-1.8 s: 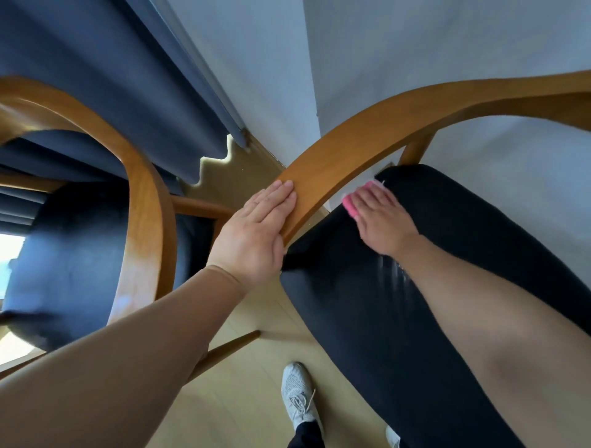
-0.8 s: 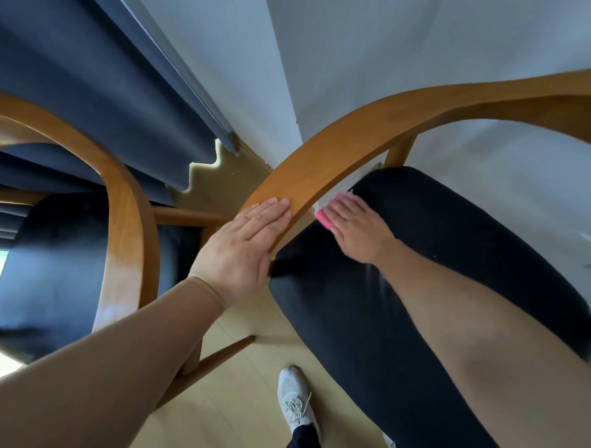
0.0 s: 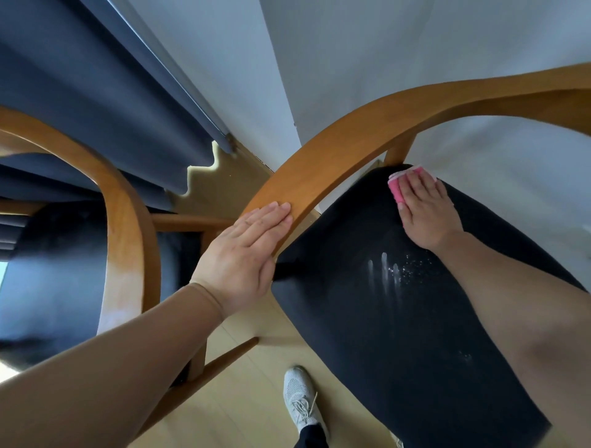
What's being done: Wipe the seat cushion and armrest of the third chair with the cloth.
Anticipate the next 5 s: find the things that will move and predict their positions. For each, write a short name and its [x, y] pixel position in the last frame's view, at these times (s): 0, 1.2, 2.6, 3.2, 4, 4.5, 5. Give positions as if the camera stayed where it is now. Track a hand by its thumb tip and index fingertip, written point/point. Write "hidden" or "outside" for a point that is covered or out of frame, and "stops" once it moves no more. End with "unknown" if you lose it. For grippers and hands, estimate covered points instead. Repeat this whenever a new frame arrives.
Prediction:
pink cleaning cloth: [406, 184] [320, 308] [467, 235] [383, 315] [356, 335] [358, 335] [426, 392]
left hand: [269, 245]/[288, 217] [284, 276]/[282, 282] [283, 272]/[280, 283] [290, 274]/[278, 284] [292, 268]/[288, 264] [320, 301]/[345, 282] [335, 310]/[359, 292]
right hand: [401, 199]/[404, 174] [324, 335]/[317, 304] [445, 248]/[463, 222] [360, 334]/[379, 309] [330, 347]/[350, 323] [334, 349]/[352, 323] [399, 403]/[418, 382]

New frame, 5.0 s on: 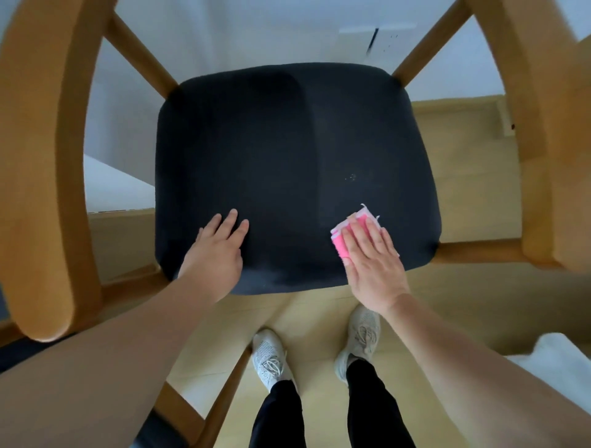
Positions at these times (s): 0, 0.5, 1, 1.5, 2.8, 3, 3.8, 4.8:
pink cleaning cloth: [355, 231] [415, 207] [372, 208] [295, 202] [361, 194] [321, 188] [398, 141] [300, 123]
left hand: [238, 245]/[243, 214] [238, 244]/[243, 215] [240, 244]/[245, 213] [240, 242]/[245, 212] [240, 243]/[245, 215] [241, 241]/[247, 213] [254, 236]/[265, 204] [258, 226]/[261, 185]
right hand: [347, 258]/[346, 231] [401, 221]/[416, 200] [357, 220]/[369, 196] [275, 224]/[280, 195] [343, 212]/[354, 183] [306, 211]/[309, 182] [388, 157]/[400, 128] [287, 141]/[286, 113]

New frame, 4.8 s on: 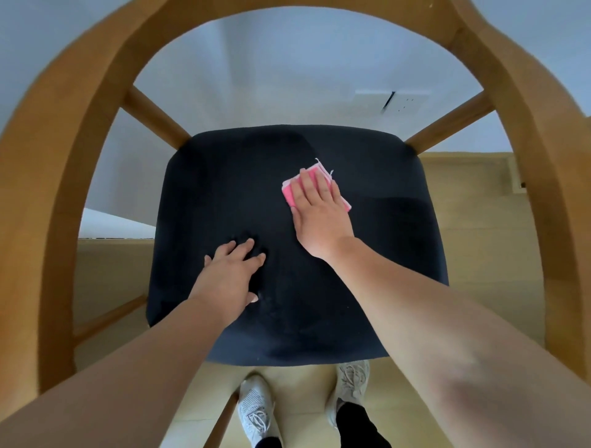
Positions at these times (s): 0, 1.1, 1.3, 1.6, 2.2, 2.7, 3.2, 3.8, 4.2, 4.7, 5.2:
pink cleaning cloth: [310, 188] [325, 163] [299, 149] [301, 147] [407, 166] [413, 276] [326, 292] [218, 289] [222, 394] hidden hidden
left hand: [257, 293]/[264, 248] [258, 293]/[265, 249] [258, 291]/[264, 248] [259, 291]/[265, 248] [258, 292]/[264, 249] [228, 328]/[233, 308] [198, 376]/[212, 348] [153, 408]/[168, 377] outside/[139, 423] unknown
right hand: [295, 205]/[297, 176] [306, 180]/[309, 152] [279, 168]/[282, 141] [288, 161]/[287, 138] [406, 175]/[411, 155] [396, 287]/[407, 264] [301, 310]/[315, 279] [213, 319]/[197, 289] [223, 390]/[201, 376] unknown

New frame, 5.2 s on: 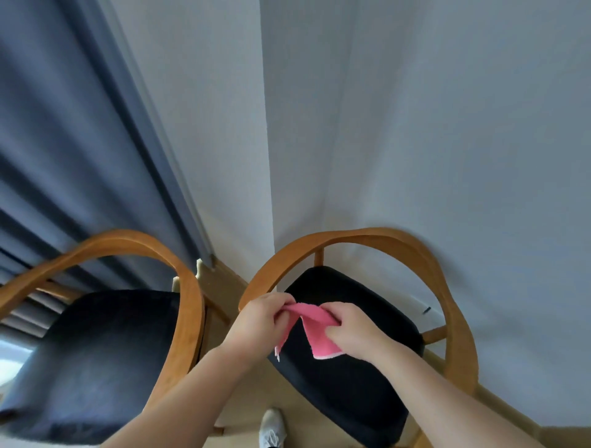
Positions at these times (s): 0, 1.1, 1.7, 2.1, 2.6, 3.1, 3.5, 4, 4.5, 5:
pink cleaning cloth: [310, 325] [257, 296] [250, 304] [258, 292] [280, 266] [310, 247] [343, 239] [376, 238] [390, 241] [423, 266]
left hand: [292, 307]/[302, 307] [227, 284]/[230, 275] [220, 306]/[226, 302] [232, 297]/[238, 295] [256, 282]/[261, 279] [287, 268]/[291, 255] [294, 263]/[298, 247] [295, 264]/[298, 249] stops
right hand: [323, 328]/[309, 314] [277, 295]/[274, 290] [257, 312]/[237, 294] [264, 302]/[246, 281] [283, 278]/[269, 253] [309, 259]/[305, 234] [341, 245]/[346, 234] [371, 244]/[382, 233] [380, 245]/[396, 233] [410, 264]/[432, 263]

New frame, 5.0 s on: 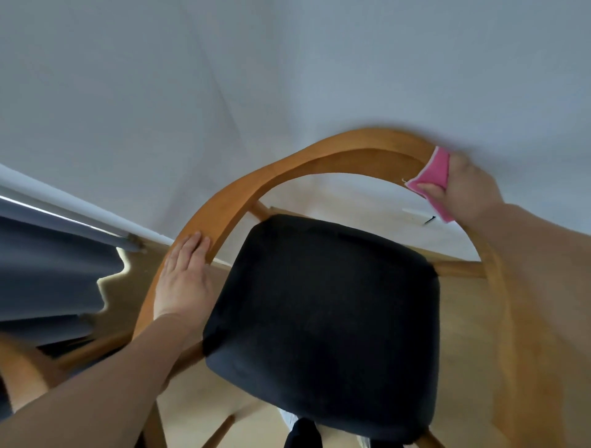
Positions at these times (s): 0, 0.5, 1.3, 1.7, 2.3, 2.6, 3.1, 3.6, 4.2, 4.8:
pink cleaning cloth: [433, 178] [432, 177] [465, 225] [482, 251] [507, 299] [518, 333] [518, 399] outside outside outside
left hand: [204, 264]/[202, 236] [324, 210]/[331, 172] [371, 189]/[405, 135] [369, 190]/[406, 136] [367, 190]/[407, 139] [364, 190]/[408, 140] [364, 193]/[406, 142] [351, 265]/[380, 224] [330, 375]/[358, 327] outside
right hand: [409, 183]/[446, 167] [414, 184]/[450, 159] [466, 234]/[480, 221] [481, 258]/[501, 242] [491, 303]/[549, 281] [498, 334]/[565, 325] [492, 393]/[573, 404] outside outside outside

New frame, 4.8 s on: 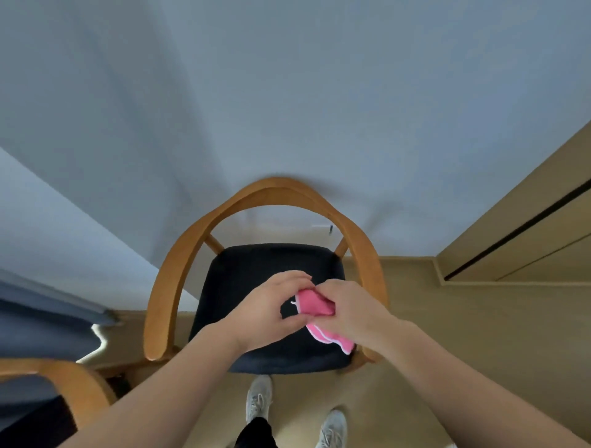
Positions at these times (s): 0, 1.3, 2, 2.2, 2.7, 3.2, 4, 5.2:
pink cleaning cloth: [320, 314] [258, 237] [237, 209] [241, 207] [235, 207] [287, 205] [307, 210] [216, 226]
left hand: [317, 316]/[319, 284] [245, 249]/[245, 246] [207, 254]/[199, 229] [209, 258]/[200, 234] [218, 255]/[201, 234] [224, 259]/[207, 241] [224, 261]/[208, 248] [202, 270]/[191, 254]
right hand: [307, 316]/[313, 309] [260, 232]/[255, 216] [233, 213]/[231, 208] [260, 206]/[240, 195] [250, 215]/[231, 216] [295, 214]/[280, 207] [313, 222]/[299, 212] [234, 221]/[206, 213]

